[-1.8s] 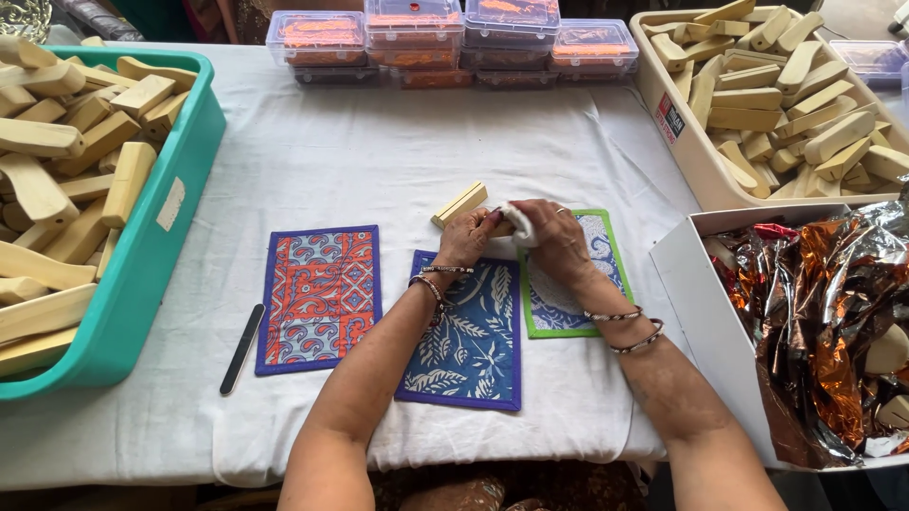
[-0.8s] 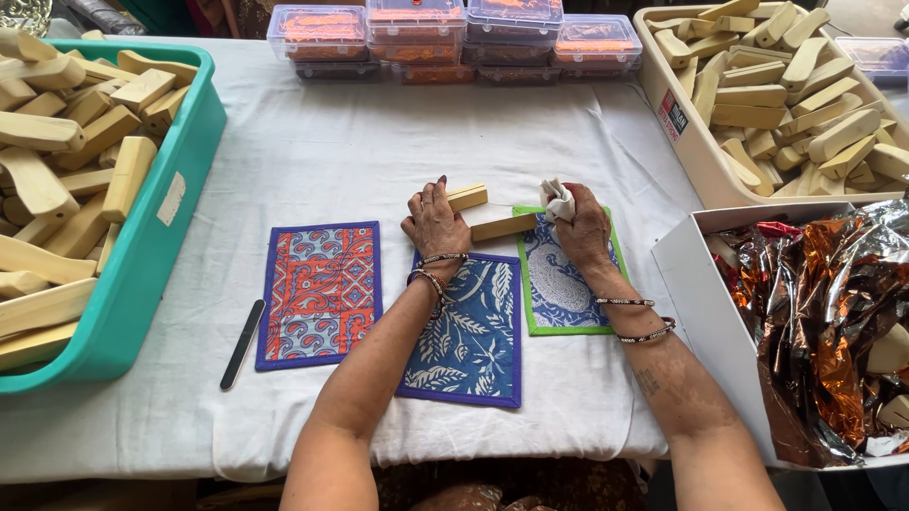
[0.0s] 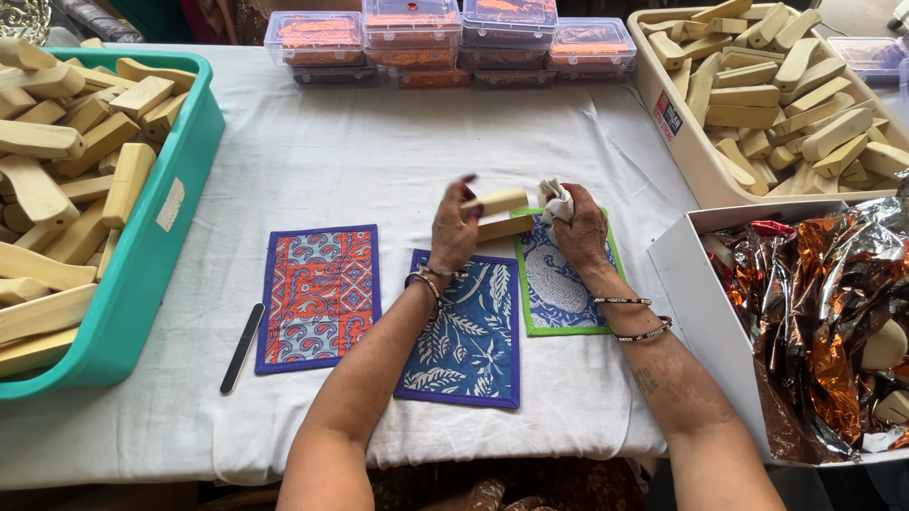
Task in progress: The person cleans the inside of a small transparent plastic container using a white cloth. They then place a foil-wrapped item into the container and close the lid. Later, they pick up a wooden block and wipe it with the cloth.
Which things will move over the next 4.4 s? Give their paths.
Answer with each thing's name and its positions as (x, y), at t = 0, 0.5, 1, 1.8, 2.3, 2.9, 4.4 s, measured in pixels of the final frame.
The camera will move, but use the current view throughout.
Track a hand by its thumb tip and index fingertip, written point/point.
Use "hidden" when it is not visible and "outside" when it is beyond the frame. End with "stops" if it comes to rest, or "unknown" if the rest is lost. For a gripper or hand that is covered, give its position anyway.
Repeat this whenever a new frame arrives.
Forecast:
white cloth: (555, 200) (561, 202) (515, 224) (539, 209) (509, 227) (498, 228) (536, 202)
pale wooden block: (494, 204) (506, 220) (509, 223) (514, 229) hidden hidden (512, 231)
left hand: (477, 207)/(469, 177) (511, 238)/(499, 202) (513, 254)/(509, 224) (519, 248)/(498, 216) (513, 246)/(496, 212) (510, 249)/(495, 215) (522, 253)/(498, 219)
right hand: (558, 213)/(560, 187) (564, 210)/(566, 186) (520, 228)/(517, 207) (542, 214)/(548, 202) (517, 229)/(512, 211) (509, 234)/(503, 210) (536, 211)/(542, 198)

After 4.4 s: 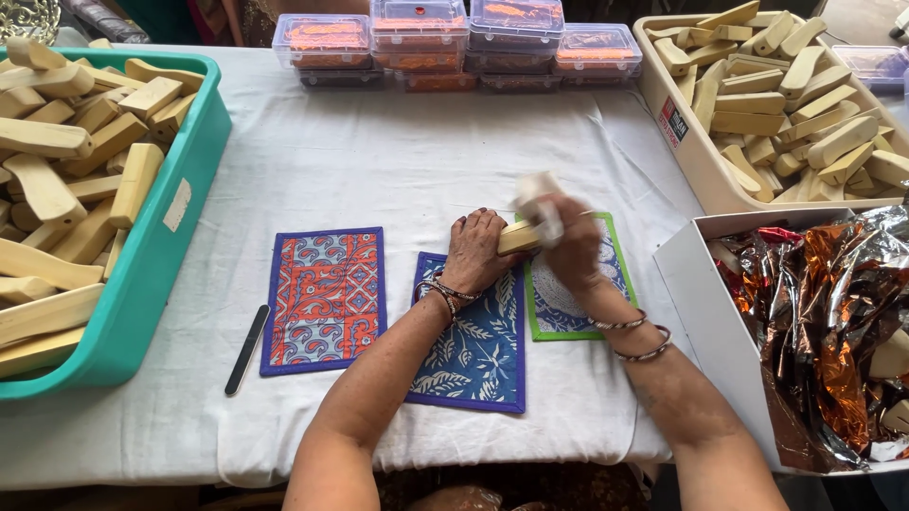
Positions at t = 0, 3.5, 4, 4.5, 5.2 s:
white cloth: (540, 207) (529, 225) (525, 224) (525, 232) (525, 239)
right hand: (540, 216)/(546, 203) (532, 249)/(531, 209) (531, 249)/(528, 208) (529, 252)/(526, 211) (534, 260)/(525, 220)

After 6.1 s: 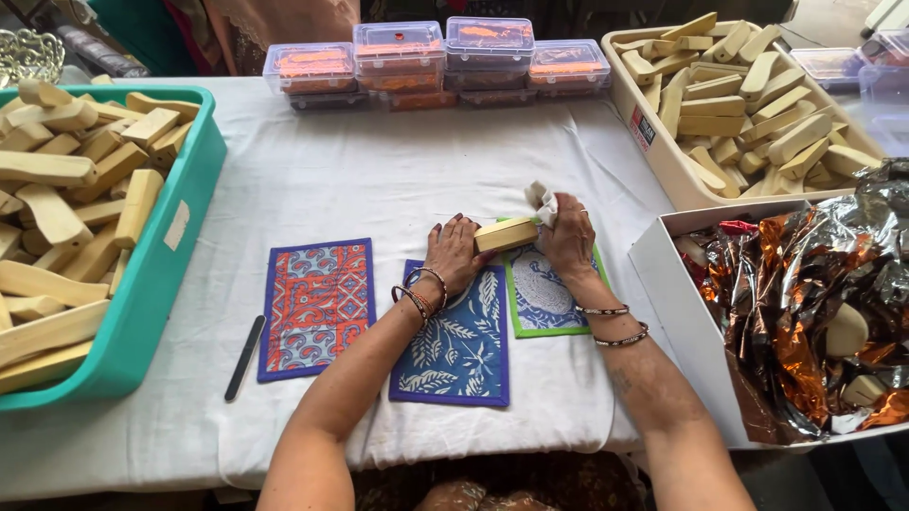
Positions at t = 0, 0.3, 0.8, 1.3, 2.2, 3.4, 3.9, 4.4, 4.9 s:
white cloth: (543, 204) (473, 239) (518, 210) (538, 204) (491, 241) (504, 215) (477, 232) (536, 203) (615, 190)
pale wooden block: (506, 234) (502, 236) (496, 239) (504, 231) (477, 244) (495, 241) (499, 238) stops
left hand: (496, 253)/(476, 225) (486, 261)/(485, 234) (496, 257)/(483, 231) (498, 244)/(477, 228) (472, 226)/(473, 218) (496, 254)/(484, 224) stops
right hand: (543, 219)/(548, 200) (488, 247)/(479, 223) (517, 219)/(525, 209) (542, 217)/(549, 207) (500, 264)/(491, 223) (517, 225)/(520, 220) (496, 235)/(492, 215) (544, 217)/(540, 201) (610, 195)/(615, 183)

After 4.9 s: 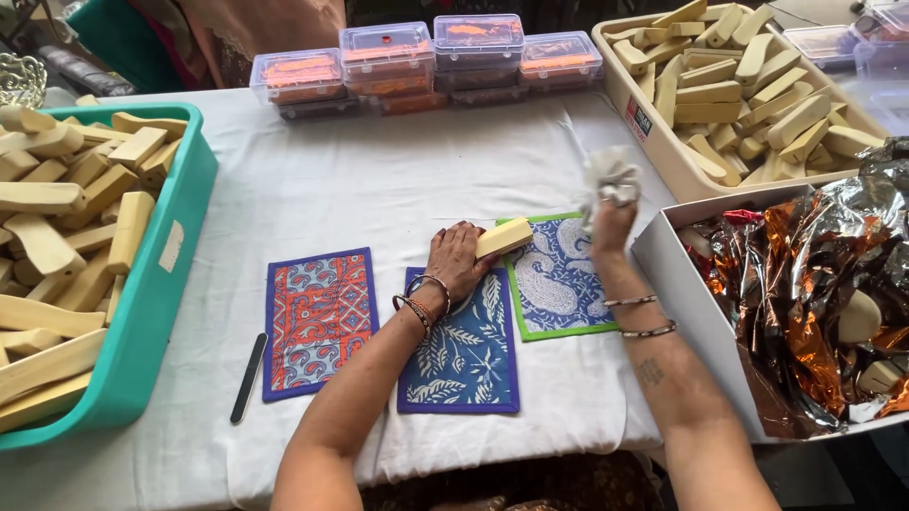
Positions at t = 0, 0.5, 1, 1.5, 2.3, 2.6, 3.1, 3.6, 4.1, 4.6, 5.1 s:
white cloth: (611, 182) (485, 231) (504, 219) (527, 209) (547, 202) (474, 238) (484, 234) (552, 197) (564, 206) stops
right hand: (606, 187)/(611, 175) (495, 247)/(492, 225) (509, 228)/(513, 213) (527, 220)/(534, 209) (548, 212)/(553, 197) (486, 240)/(482, 223) (501, 239)/(494, 221) (544, 213)/(553, 202) (514, 221)/(514, 195) (491, 256)/(488, 218) (500, 258)/(484, 222)

